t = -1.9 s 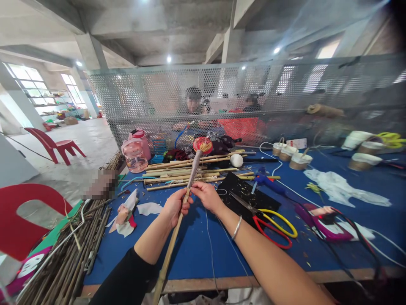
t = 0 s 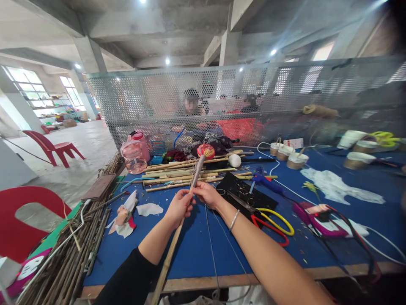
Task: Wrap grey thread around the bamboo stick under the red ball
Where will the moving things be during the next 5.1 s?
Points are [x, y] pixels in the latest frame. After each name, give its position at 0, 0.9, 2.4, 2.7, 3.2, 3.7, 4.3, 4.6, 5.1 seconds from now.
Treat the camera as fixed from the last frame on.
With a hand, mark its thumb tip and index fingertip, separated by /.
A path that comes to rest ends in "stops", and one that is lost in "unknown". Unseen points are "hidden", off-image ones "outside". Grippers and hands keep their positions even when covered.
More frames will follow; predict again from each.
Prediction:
bamboo stick with red and yellow ball: [185, 213] [184, 212] [185, 209] [187, 203] [191, 213] [195, 216] [191, 221] [191, 219] [191, 218]
grey thread: [209, 233] [209, 233] [207, 229] [206, 220] [210, 233] [212, 236] stops
left hand: [195, 190]/[193, 194] [195, 191]/[190, 194] [193, 190]/[193, 197] [195, 192]/[191, 198] [198, 197]/[196, 199] [200, 201]/[198, 202] [199, 203]/[199, 204] stops

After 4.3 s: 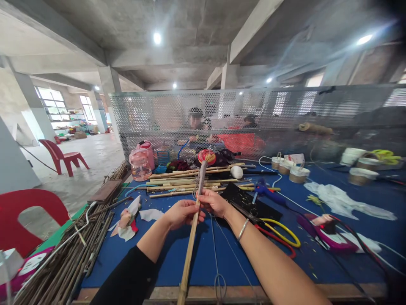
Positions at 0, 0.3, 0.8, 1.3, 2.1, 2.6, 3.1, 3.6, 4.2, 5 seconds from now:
bamboo stick with red and yellow ball: [193, 225] [194, 223] [194, 221] [193, 220] [194, 214] [188, 216] [186, 213] [187, 214] [181, 211] [183, 213]
grey thread: [214, 245] [214, 243] [214, 244] [214, 241] [214, 236] [213, 237] [211, 234] [212, 238] [207, 232] [208, 231]
left hand: [202, 206]/[202, 209] [201, 205]/[199, 208] [200, 207]/[199, 209] [200, 207]/[200, 210] [200, 205]/[196, 206] [196, 200]/[197, 202] [191, 191]/[192, 203] [193, 192]/[195, 199] [188, 190]/[194, 192] [191, 197]/[193, 201]
right hand: [197, 196]/[199, 197] [200, 194]/[199, 194] [198, 192]/[198, 193] [197, 192]/[198, 194] [195, 191]/[198, 194] [195, 194]/[197, 194] [192, 193]/[190, 194] [193, 192]/[191, 195] [196, 188]/[195, 185] [197, 187]/[195, 198]

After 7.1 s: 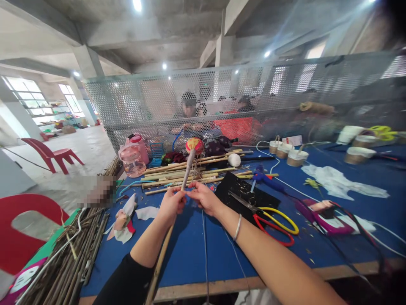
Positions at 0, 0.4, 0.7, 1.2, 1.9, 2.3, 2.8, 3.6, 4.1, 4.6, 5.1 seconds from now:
bamboo stick with red and yellow ball: [175, 215] [179, 215] [184, 215] [188, 216] [186, 214] [188, 210] [191, 214] [188, 221] stops
grey thread: [205, 235] [207, 235] [207, 237] [208, 239] [209, 236] [209, 233] [210, 235] [211, 241] stops
left hand: [188, 191]/[184, 193] [190, 190]/[186, 193] [190, 189]/[192, 195] [192, 191]/[193, 200] [196, 193]/[192, 199] [196, 193]/[194, 201] [196, 194]/[196, 202] [197, 200]/[196, 202] [195, 193]/[195, 202] [199, 196]/[193, 200] [198, 195]/[194, 198]
right hand: [185, 192]/[189, 189] [188, 189]/[190, 191] [189, 188]/[187, 190] [189, 188]/[190, 192] [192, 188]/[193, 189] [193, 188]/[194, 188] [193, 191]/[194, 190] [193, 194]/[193, 192] [191, 189]/[193, 190] [194, 187]/[192, 188] [194, 184]/[195, 186]

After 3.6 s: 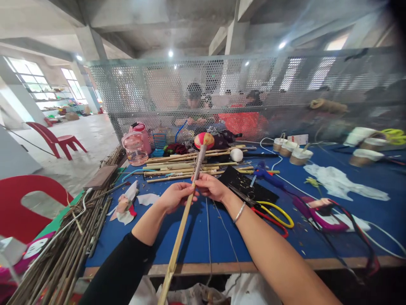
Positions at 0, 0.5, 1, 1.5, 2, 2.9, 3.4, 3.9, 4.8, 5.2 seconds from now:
left hand: [198, 189]/[196, 192] [196, 182]/[195, 191] [200, 186]/[194, 189] [199, 185]/[194, 187] [199, 187]/[192, 190] [197, 184]/[193, 188] [196, 181]/[194, 185] [198, 189]/[193, 183] [197, 183]/[193, 188] [198, 188]/[194, 192]
right hand: [194, 183]/[194, 182] [193, 179]/[194, 180] [195, 177]/[193, 178] [195, 174]/[196, 177] [193, 175]/[195, 178] [194, 176]/[196, 178] [192, 178]/[193, 178] stops

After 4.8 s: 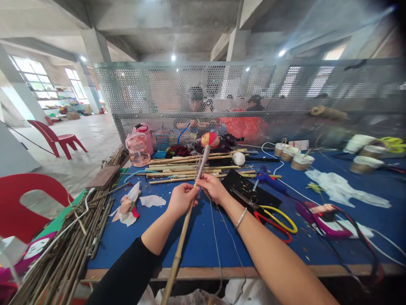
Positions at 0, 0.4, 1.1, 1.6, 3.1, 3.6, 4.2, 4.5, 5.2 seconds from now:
left hand: [202, 186]/[196, 191] [202, 191]/[197, 194] [201, 194]/[197, 196] [202, 194]/[195, 195] [200, 194]/[201, 195] [200, 194]/[199, 196] [202, 190]/[197, 195] [204, 194]/[197, 195] [202, 189]/[196, 197]

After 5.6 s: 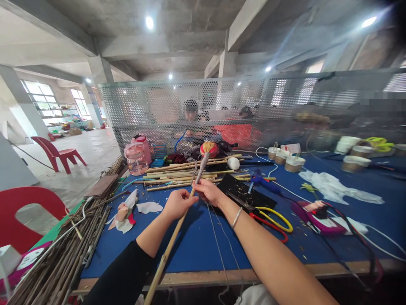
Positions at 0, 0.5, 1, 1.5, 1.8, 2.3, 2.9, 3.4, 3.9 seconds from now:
left hand: [199, 197]/[190, 202] [198, 195]/[190, 200] [199, 194]/[191, 202] [199, 196]/[191, 201] [196, 190]/[196, 199] [196, 188]/[193, 191] [192, 186]/[194, 195] [195, 186]/[197, 190] [194, 184]/[195, 190]

